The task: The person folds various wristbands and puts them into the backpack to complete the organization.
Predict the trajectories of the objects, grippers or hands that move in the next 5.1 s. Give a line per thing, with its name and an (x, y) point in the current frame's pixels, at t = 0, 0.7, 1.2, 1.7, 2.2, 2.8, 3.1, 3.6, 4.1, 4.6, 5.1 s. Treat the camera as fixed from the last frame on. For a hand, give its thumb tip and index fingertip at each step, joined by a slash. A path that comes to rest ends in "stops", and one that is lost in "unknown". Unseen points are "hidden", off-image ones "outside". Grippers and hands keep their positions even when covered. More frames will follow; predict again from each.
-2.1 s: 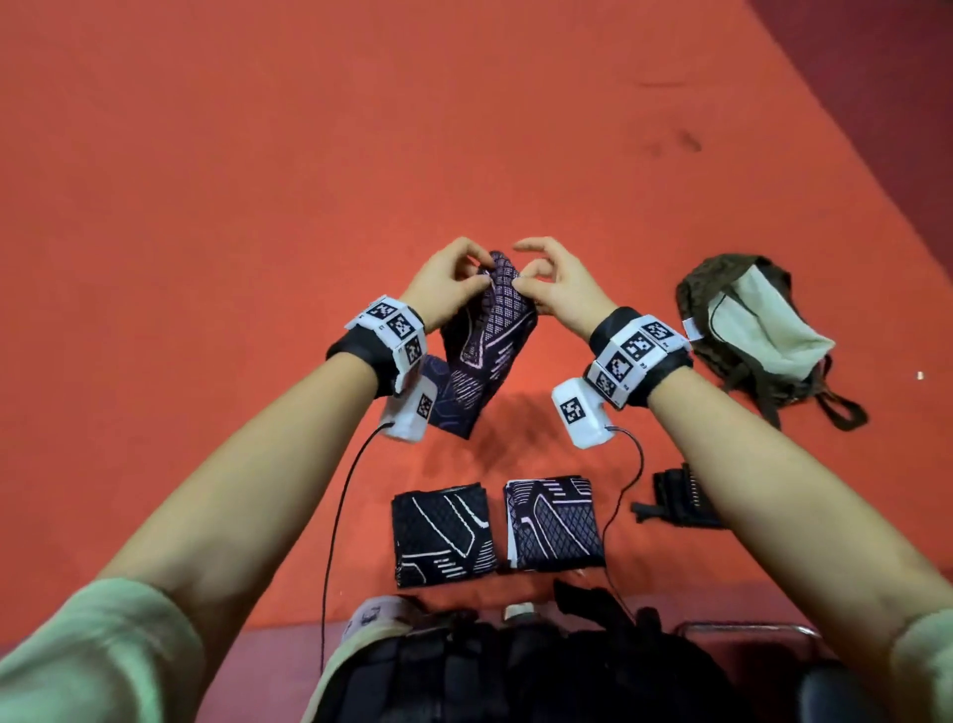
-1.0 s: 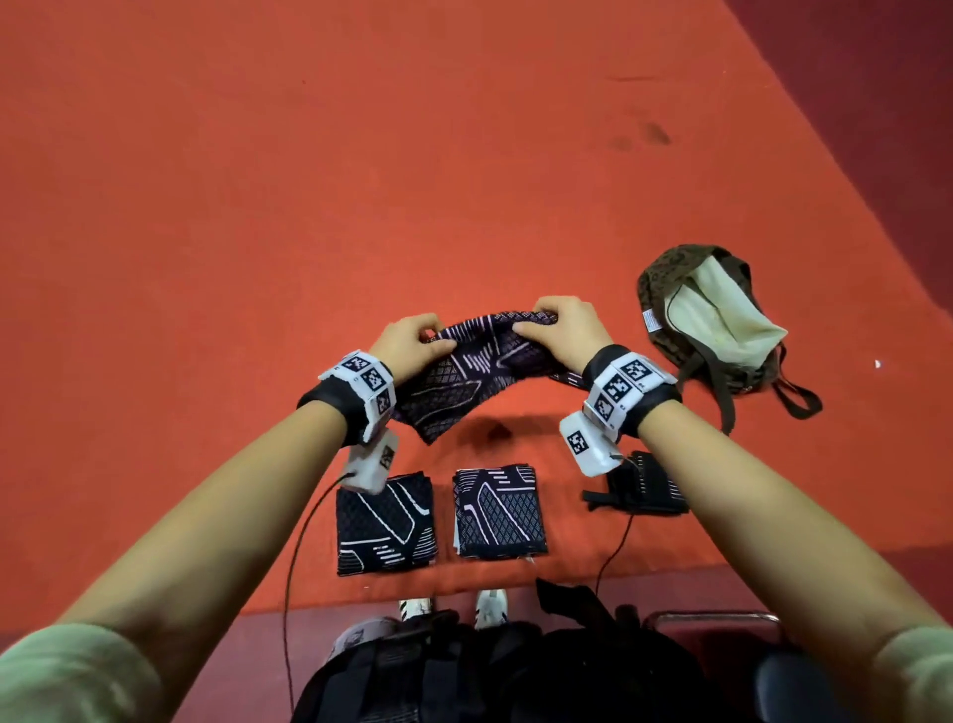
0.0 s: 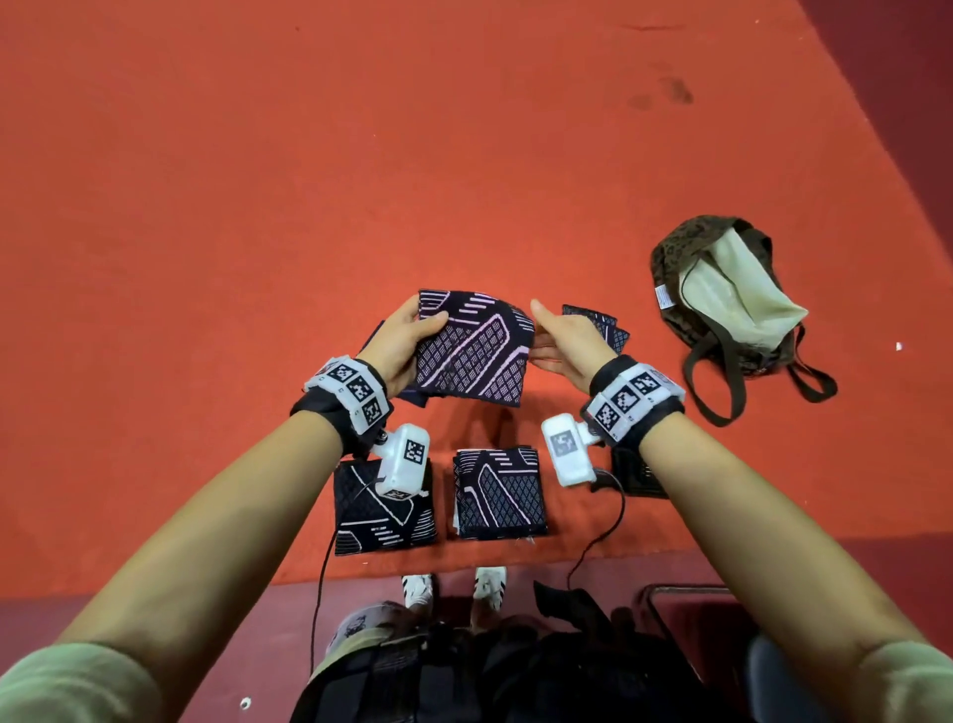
black and pink patterned wristband: (474, 347) (489, 363) (521, 391) (502, 417) (508, 438) (502, 486) (504, 491) stops
left hand: (449, 319)/(453, 305) (460, 324)/(471, 323) (483, 396)/(471, 397) (472, 385)/(478, 374) (487, 417)/(491, 421) (483, 492)/(474, 492) (485, 503)/(466, 490) (503, 508)/(489, 447) (482, 454)/(465, 409) (368, 361)/(366, 347) (373, 374)/(355, 389)
right hand: (525, 306)/(520, 332) (519, 324)/(533, 303) (530, 366)/(540, 358) (519, 424)/(518, 410) (522, 414)/(523, 397) (526, 463)/(521, 441) (525, 459)/(512, 437) (521, 528)/(515, 452) (493, 454)/(493, 408) (421, 347)/(427, 335) (389, 331)/(400, 336)

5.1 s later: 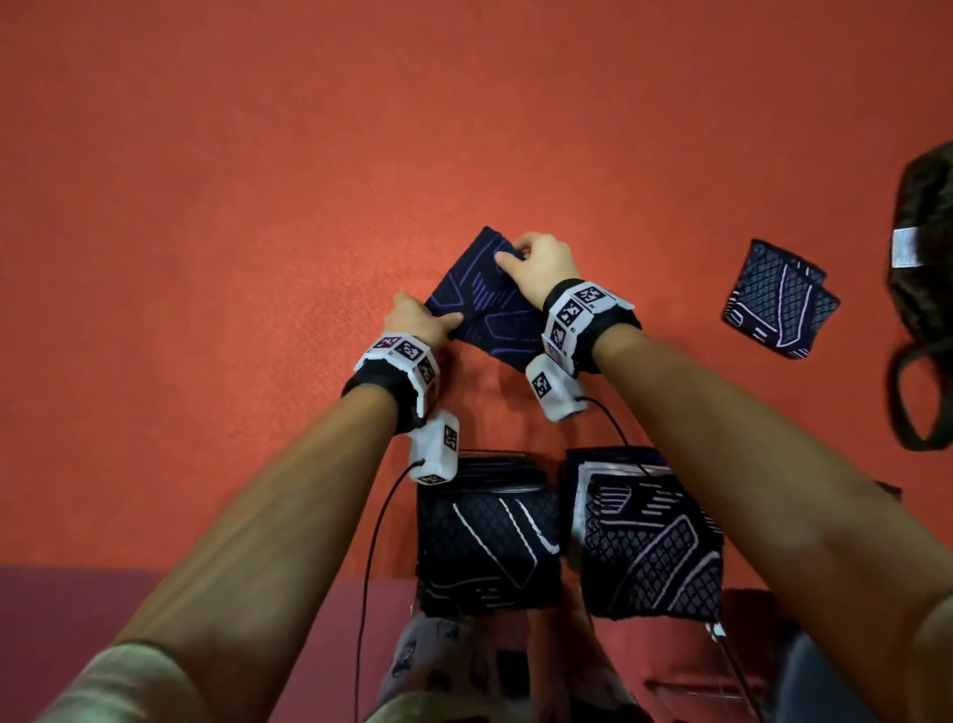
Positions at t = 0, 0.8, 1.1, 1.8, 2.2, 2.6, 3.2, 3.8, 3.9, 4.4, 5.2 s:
navy wristband with purple lines: (488, 298) (605, 275) (823, 255) outside outside outside (897, 471) (779, 510) (765, 526) (674, 566) (666, 557)
left hand: (463, 313)/(431, 326) (556, 253)/(557, 226) (690, 230)/(762, 182) outside outside (938, 370)/(951, 390) (815, 426)/(819, 448) (689, 544)/(714, 542) (686, 557)/(706, 551) (628, 530)/(609, 535) (655, 594)/(645, 497)
right hand: (498, 253)/(509, 258) (671, 237)/(675, 230) outside outside outside outside (950, 414)/outside (821, 540)/(827, 523) (810, 549)/(811, 530) (713, 516)/(743, 532) (658, 576)/(661, 500)

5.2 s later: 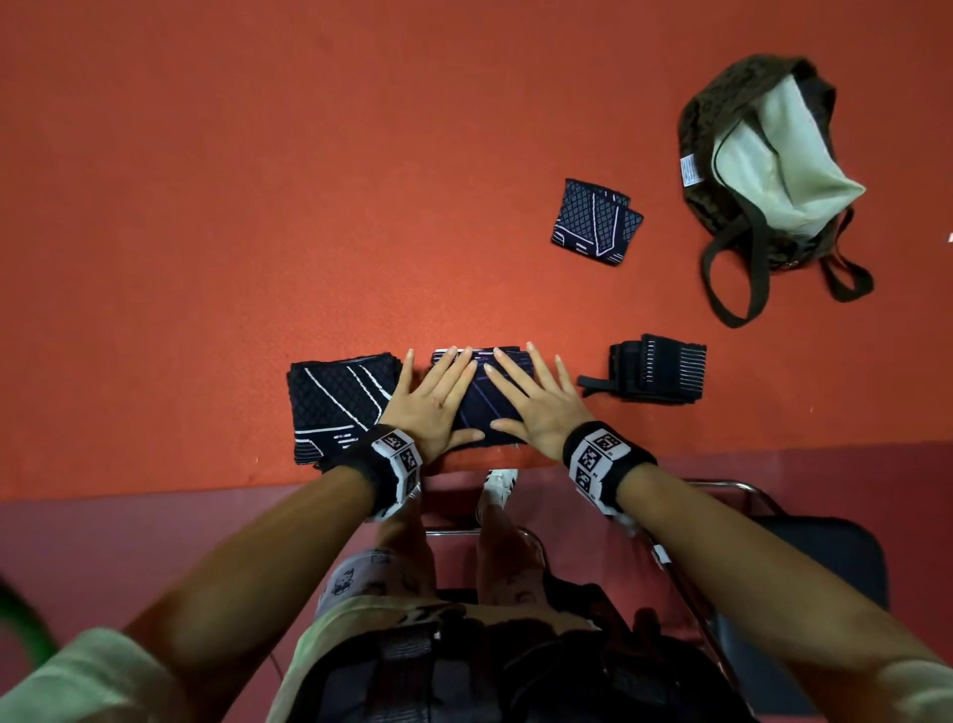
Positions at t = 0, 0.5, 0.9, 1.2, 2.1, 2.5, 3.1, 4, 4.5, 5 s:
black and lilac patterned wristband: (596, 222) (596, 222) (596, 222) (606, 217) (652, 132) (653, 45) (544, 142) (444, 130) (434, 198) (464, 243)
left hand: (483, 432)/(469, 359) (515, 339)/(508, 301) (580, 223)/(579, 216) (591, 219)/(591, 209) (635, 128)/(632, 119) outside (481, 92)/(473, 78) (375, 141)/(396, 118) (401, 180)/(400, 155) (414, 254)/(425, 214)
right hand: (492, 424)/(489, 366) (527, 356)/(525, 329) (640, 265)/(642, 256) (629, 219)/(633, 201) (669, 137)/(678, 118) (683, 55)/(673, 96) (568, 115)/(549, 100) (512, 145)/(485, 104) (480, 173)/(469, 137) (506, 248)/(505, 244)

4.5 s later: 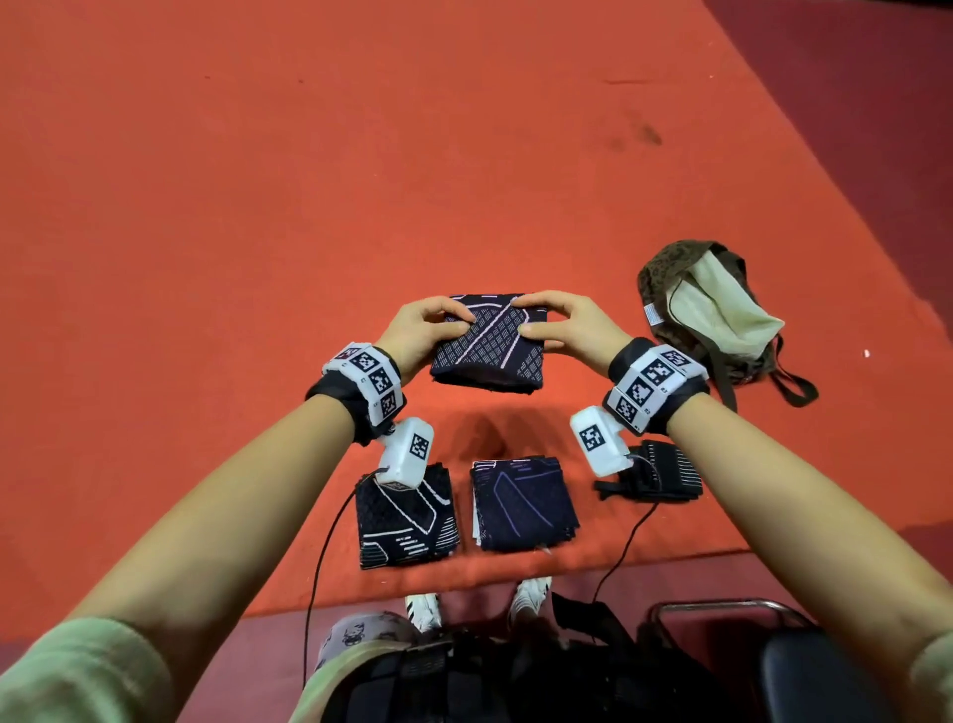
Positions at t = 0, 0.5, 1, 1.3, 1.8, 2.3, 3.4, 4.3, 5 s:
black and lilac patterned wristband: (490, 343) (505, 372) (529, 449) (522, 497) (523, 500) (519, 499) (521, 497) (530, 497) (543, 480)
stack of purple patterned wristbands: (524, 504) (524, 504) (524, 504) (524, 504) (524, 504) (524, 504) (520, 500) (530, 500) (543, 482)
left hand: (466, 333)/(469, 318) (471, 380)/(477, 353) (499, 461)/(487, 450) (493, 510)/(485, 453) (514, 511)/(493, 468) (514, 508)/(497, 466) (519, 474)/(479, 472) (519, 480)/(488, 466) (538, 460)/(505, 438)
right hand: (521, 327)/(512, 306) (536, 373)/(534, 371) (552, 437)/(555, 436) (544, 488)/(561, 488) (541, 515)/(536, 462) (538, 512)/(535, 458) (524, 477)/(527, 471) (539, 472)/(546, 450) (553, 458)/(558, 435)

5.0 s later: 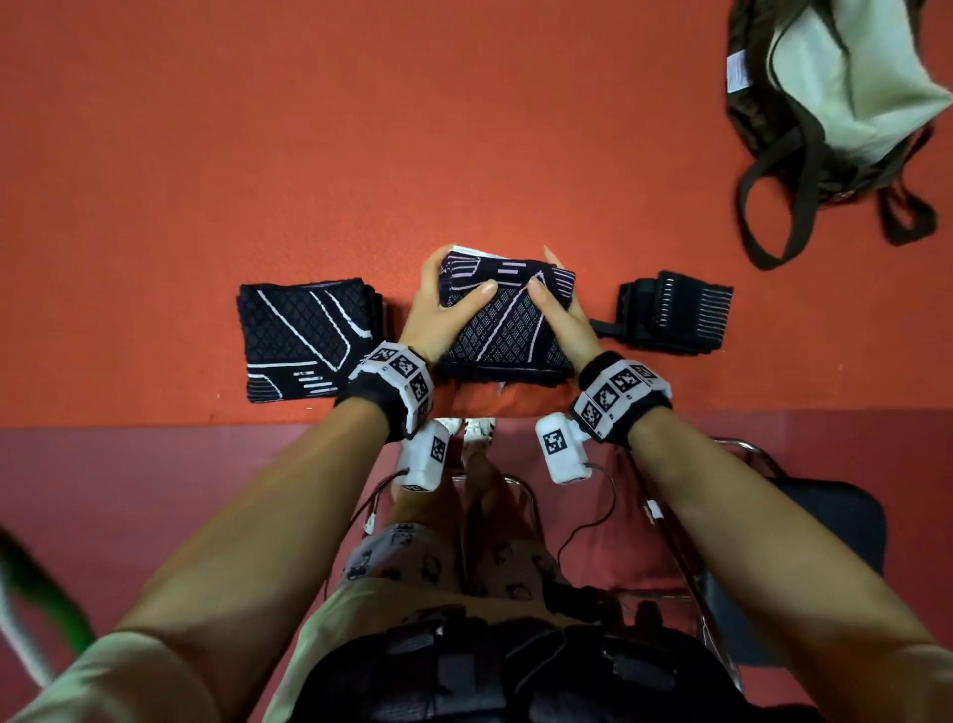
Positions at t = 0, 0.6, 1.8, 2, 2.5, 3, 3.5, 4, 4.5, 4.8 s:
black and lilac patterned wristband: (505, 315) (837, 103) outside outside (920, 16) (924, 21) (952, 16) outside outside outside
stack of purple patterned wristbands: (505, 318) (927, 67) outside outside outside outside outside outside outside outside
leopard-print backpack with cream lining: (834, 89) (834, 89) (834, 89) (834, 89) (834, 89) (834, 89) (831, 62) (796, 88) (838, 86) (814, 95)
left hand: (495, 287)/(460, 251) (824, 21)/outside outside outside (884, 17)/(871, 10) (879, 33)/(861, 17) (910, 28)/(873, 31) (920, 51)/(877, 54) (939, 65)/(907, 69) (916, 31)/(864, 57)
right hand: (523, 287)/(540, 254) (901, 42)/(846, 60) outside outside (932, 56)/(896, 84) (906, 152)/(907, 143) (928, 131)/(927, 119) (878, 159)/(880, 170) outside outside

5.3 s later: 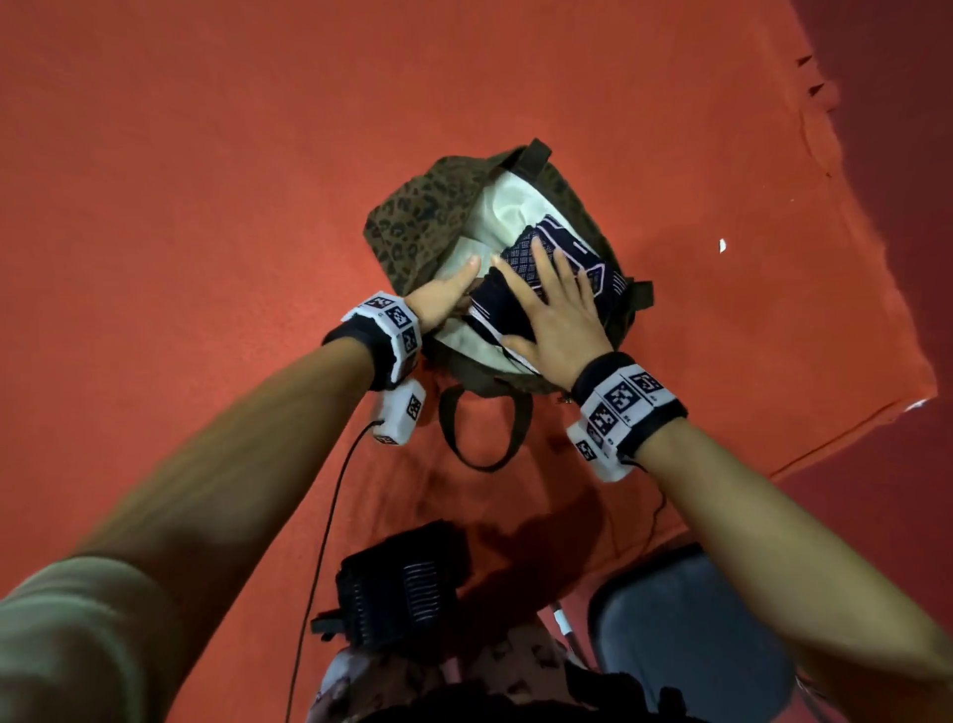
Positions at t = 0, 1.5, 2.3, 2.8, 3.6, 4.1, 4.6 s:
black and lilac patterned wristband: (548, 271) (561, 252) (561, 252) (561, 252) (561, 252) hidden hidden
stack of purple patterned wristbands: (542, 283) (562, 234) stops
stack of black and white wristbands: hidden outside outside outside (155, 597) (409, 278) (413, 147)
leopard-print backpack with cream lining: (503, 261) (487, 282) stops
left hand: (477, 255)/(491, 294) outside outside outside (108, 503)/(194, 489) (370, 209)/(415, 245) (376, 121)/(370, 137)
right hand: (502, 338)/(497, 258) outside outside outside (210, 497)/(280, 420) (439, 205)/(431, 229) (420, 90)/(437, 105)

